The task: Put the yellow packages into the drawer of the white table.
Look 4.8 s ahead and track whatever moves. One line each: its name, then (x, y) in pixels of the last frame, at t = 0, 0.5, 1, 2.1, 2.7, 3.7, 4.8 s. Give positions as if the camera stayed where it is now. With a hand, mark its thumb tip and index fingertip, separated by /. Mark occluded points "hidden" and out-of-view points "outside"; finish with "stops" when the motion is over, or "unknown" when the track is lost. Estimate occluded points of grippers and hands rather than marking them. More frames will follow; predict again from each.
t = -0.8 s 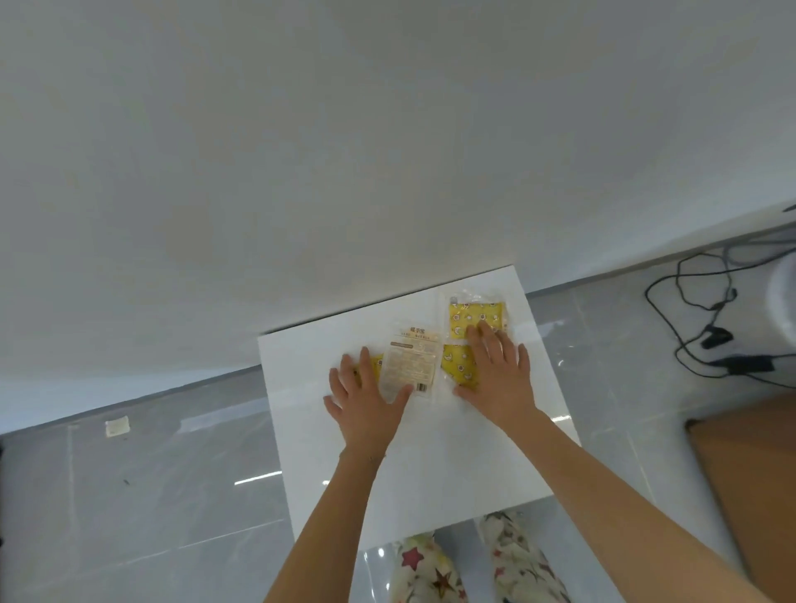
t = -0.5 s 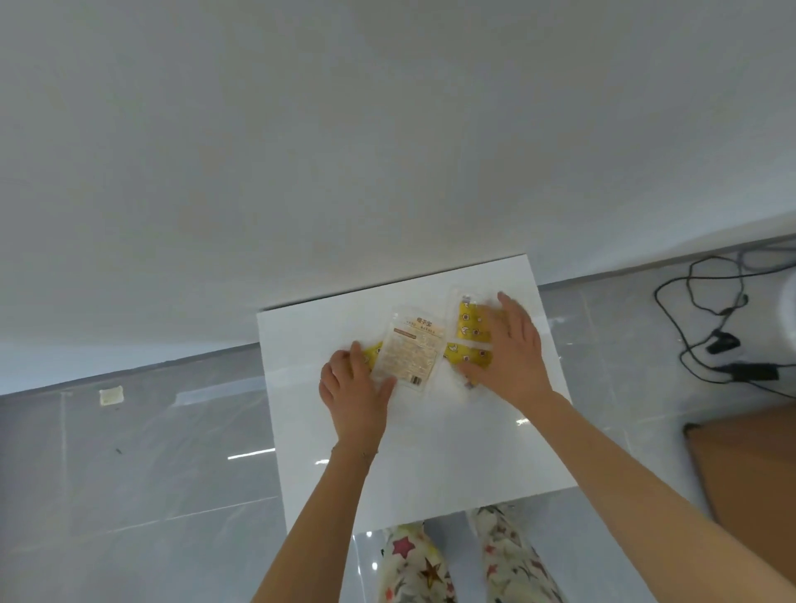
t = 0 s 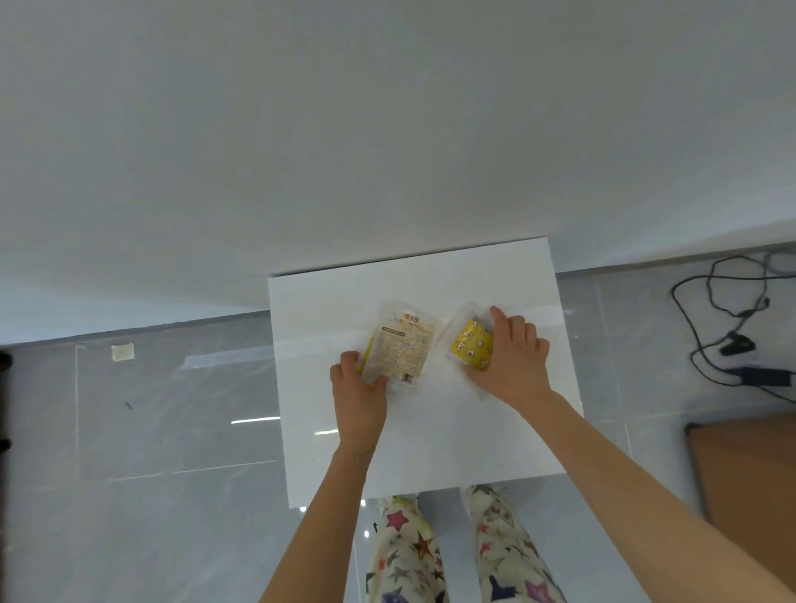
bunch of yellow packages with printed back on top: (400, 347) (382, 376) (304, 435) hidden hidden outside outside
bunch of yellow patterned packages: (474, 344) (454, 375) (407, 401) hidden hidden outside outside
left hand: (381, 378)/(365, 359) (369, 410)/(358, 394) (302, 470)/(265, 455) unknown
right hand: (459, 366)/(497, 308) (460, 388)/(474, 356) (401, 415)/(415, 361) unknown

